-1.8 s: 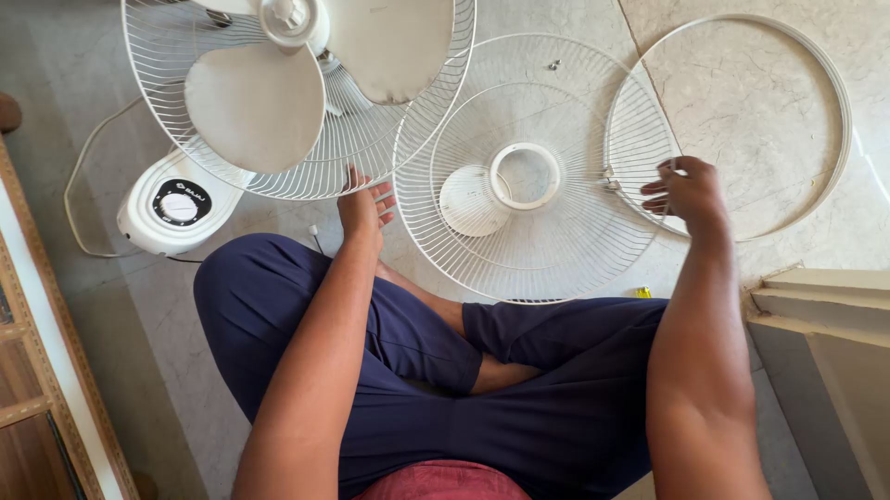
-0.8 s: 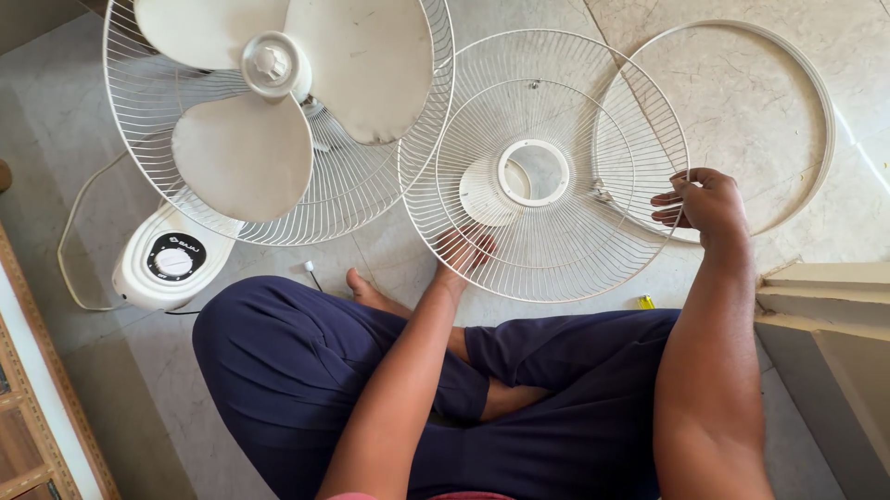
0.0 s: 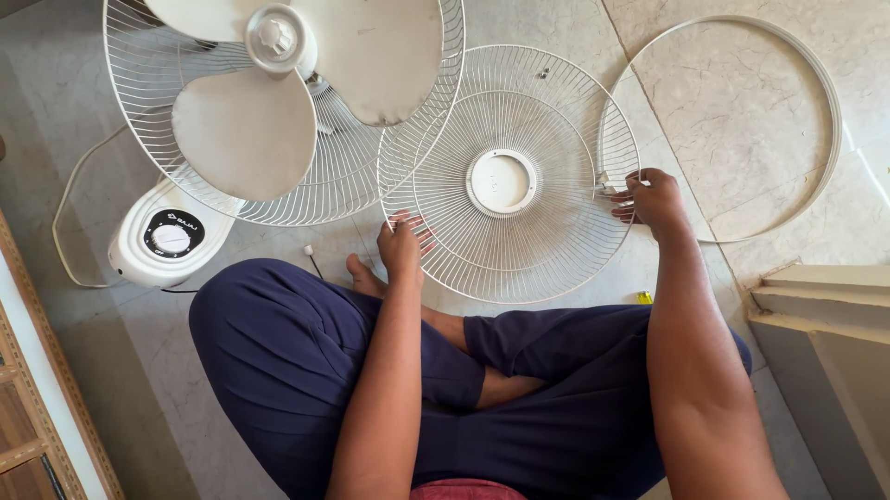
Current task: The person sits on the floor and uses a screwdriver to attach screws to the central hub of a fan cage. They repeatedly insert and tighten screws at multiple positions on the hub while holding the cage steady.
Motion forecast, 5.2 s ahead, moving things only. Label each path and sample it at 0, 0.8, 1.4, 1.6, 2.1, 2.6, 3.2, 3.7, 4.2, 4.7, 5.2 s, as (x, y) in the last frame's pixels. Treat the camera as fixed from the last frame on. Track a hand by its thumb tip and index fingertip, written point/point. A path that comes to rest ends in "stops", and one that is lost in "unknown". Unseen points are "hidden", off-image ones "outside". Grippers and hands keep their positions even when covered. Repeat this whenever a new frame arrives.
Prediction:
white wire front fan cage: (502, 182) (509, 160) (510, 153) (510, 156) (508, 159) (508, 176) (504, 186) stops
left hand: (404, 222)/(409, 210) (399, 216)/(411, 207) (396, 216)/(408, 206) (396, 216)/(408, 207) (397, 219)/(409, 210) (397, 216)/(409, 208) (390, 205)/(385, 192) (381, 175)/(380, 160) (385, 178)/(382, 161) (389, 182)/(389, 166) (389, 189)/(376, 180)
right hand: (630, 179)/(629, 178) (676, 166)/(654, 175) (529, 211)/(538, 207) (539, 211)/(545, 203) (545, 210)/(547, 193) (667, 144)/(647, 154) (633, 177)/(619, 187) (625, 187)/(617, 209) (618, 195)/(613, 218) (623, 191)/(616, 212) (622, 177)/(630, 202)

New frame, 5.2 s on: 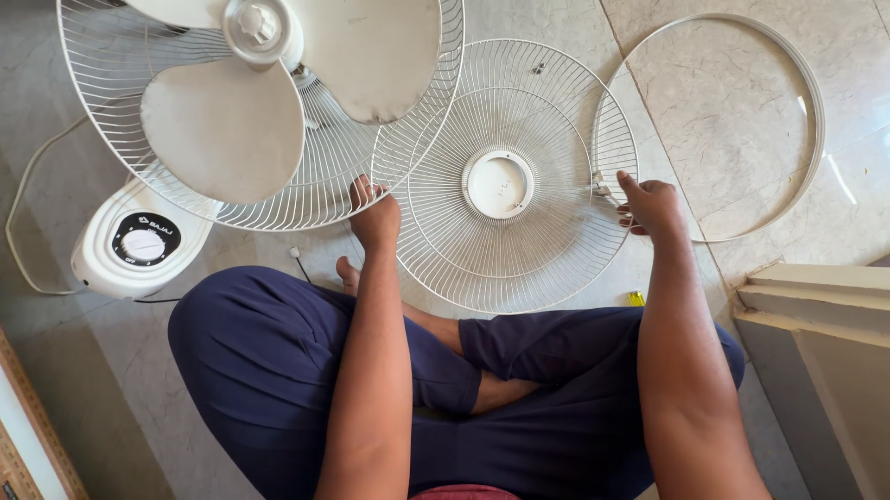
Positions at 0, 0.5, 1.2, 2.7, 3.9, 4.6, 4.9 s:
white wire front fan cage: (498, 183) (517, 187) stops
yellow screwdriver: (636, 297) (636, 297) hidden (735, 106) (584, 62) (584, 60) (623, 23)
left hand: (381, 186)/(367, 177) (409, 197)/(359, 177) (499, 339)/(465, 292) (531, 176)/(531, 129) (512, 229)/(496, 196) stops
right hand: (620, 174)/(626, 199) (743, 250)/(756, 246) (672, 347)/(681, 349) (730, 121)/(730, 110) (575, 74)/(574, 64) (578, 73)/(579, 70) (605, 38)/(606, 43)

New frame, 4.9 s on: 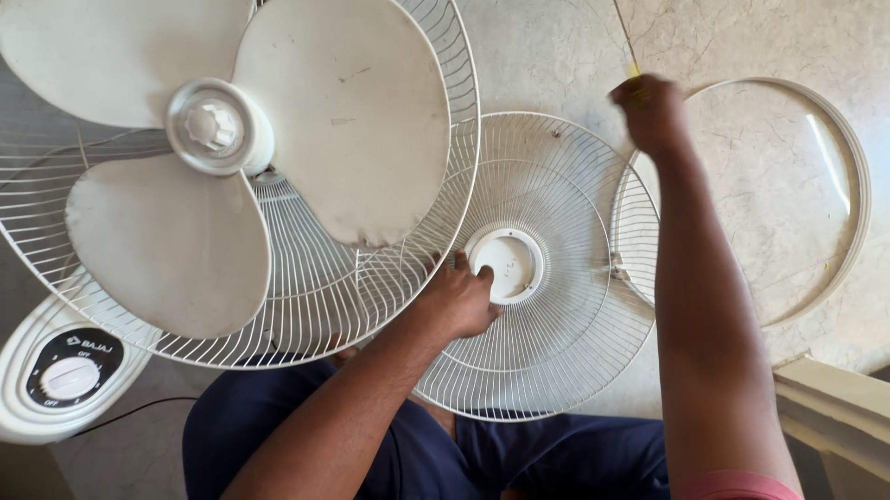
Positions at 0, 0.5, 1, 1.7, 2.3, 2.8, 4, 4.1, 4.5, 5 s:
yellow screwdriver: (636, 81) (626, 302) (598, 322) (604, 326) (599, 335) (589, 337) (595, 319) (597, 321) stops
small metal screw: hidden hidden hidden (590, 321) (576, 302) (565, 298) (559, 285) stops
left hand: (499, 316)/(481, 267) (579, 322)/(584, 289) (589, 346)/(599, 328) (590, 337)/(584, 319) (569, 308)/(573, 315) (555, 296)/(561, 294) (546, 291)/(557, 278) stops
right hand: (613, 93)/(614, 96) (611, 300)/(600, 300) (598, 317)/(585, 310) (599, 318)/(595, 307) (584, 308)/(580, 301) (610, 302)/(583, 284) (590, 327)/(595, 309) stops

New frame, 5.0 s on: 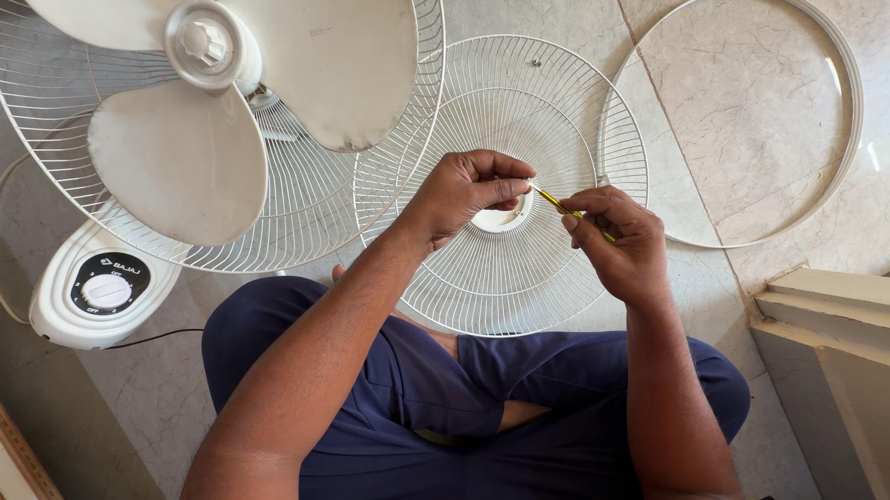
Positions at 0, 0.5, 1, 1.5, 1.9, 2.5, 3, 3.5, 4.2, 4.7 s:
yellow screwdriver: (573, 214) (574, 216) (572, 212) (632, 172) (648, 158) (548, 187) (539, 193) (531, 193) (716, 161) (673, 174)
small metal screw: (531, 183) (530, 188) (533, 182) (622, 135) (647, 122) (524, 166) (513, 178) (504, 183) hidden hidden
left hand: (521, 186)/(529, 176) (523, 195)/(529, 184) (527, 194)/(534, 175) (489, 226)/(486, 197) (431, 231)/(417, 203) (407, 234)/(387, 213) (407, 226)/(379, 212) (410, 208)/(372, 177) (390, 181)/(336, 157) (373, 186)/(351, 178)
right hand: (566, 220)/(565, 205) (565, 222)/(564, 211) (570, 215)/(568, 205) (616, 184)/(616, 172) (633, 162)/(632, 159) (541, 198)/(549, 186) (539, 201)/(546, 195) (543, 198)/(544, 195) (704, 152)/(693, 159) (655, 172)/(646, 184)

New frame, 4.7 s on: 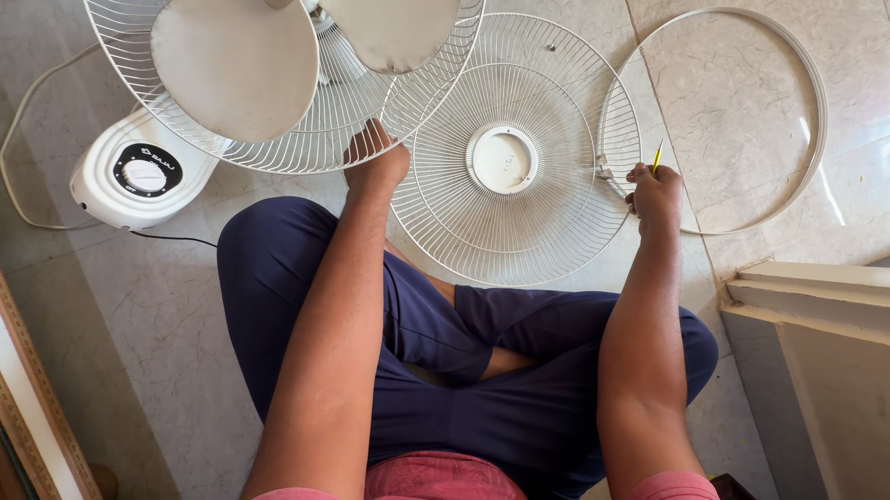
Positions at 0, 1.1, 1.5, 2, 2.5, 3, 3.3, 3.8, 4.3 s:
left hand: (396, 144)/(376, 135) (395, 147)/(377, 142) (395, 139)/(369, 129) (397, 131)/(372, 125) (399, 128)/(375, 119) (403, 127)/(374, 110) stops

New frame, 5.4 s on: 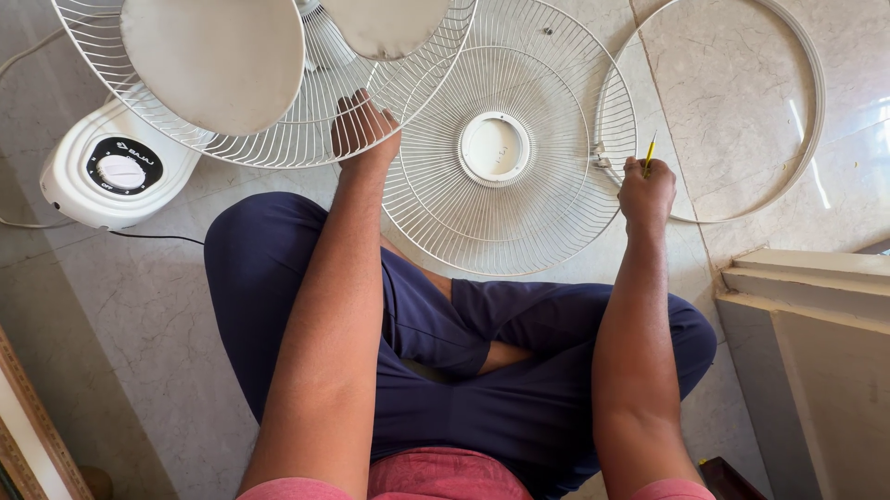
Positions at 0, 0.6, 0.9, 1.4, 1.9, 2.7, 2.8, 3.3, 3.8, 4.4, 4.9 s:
yellow screwdriver: (648, 160) (645, 170) (644, 170) (642, 172) (641, 170) (642, 170) (642, 170) (643, 171) (617, 169) (550, 170) (584, 154)
left hand: (385, 115)/(358, 97) (389, 111)/(360, 89) (389, 111)/(360, 88) (390, 114)/(361, 93) (393, 115)/(362, 93) (398, 118)/(369, 102) (398, 120)/(369, 103) (400, 122)/(365, 95) (477, 179)/(485, 160) (496, 188)/(494, 185) (490, 192)/(495, 183)
right hand: (632, 157)/(631, 170) (629, 167)/(628, 181) (628, 168)/(626, 182) (626, 170)/(623, 184) (625, 169)/(622, 183) (626, 169)/(623, 181) (626, 169)/(623, 180) (626, 170)/(624, 181) (605, 157)/(606, 161) (536, 169)/(541, 174) (563, 153)/(566, 161)

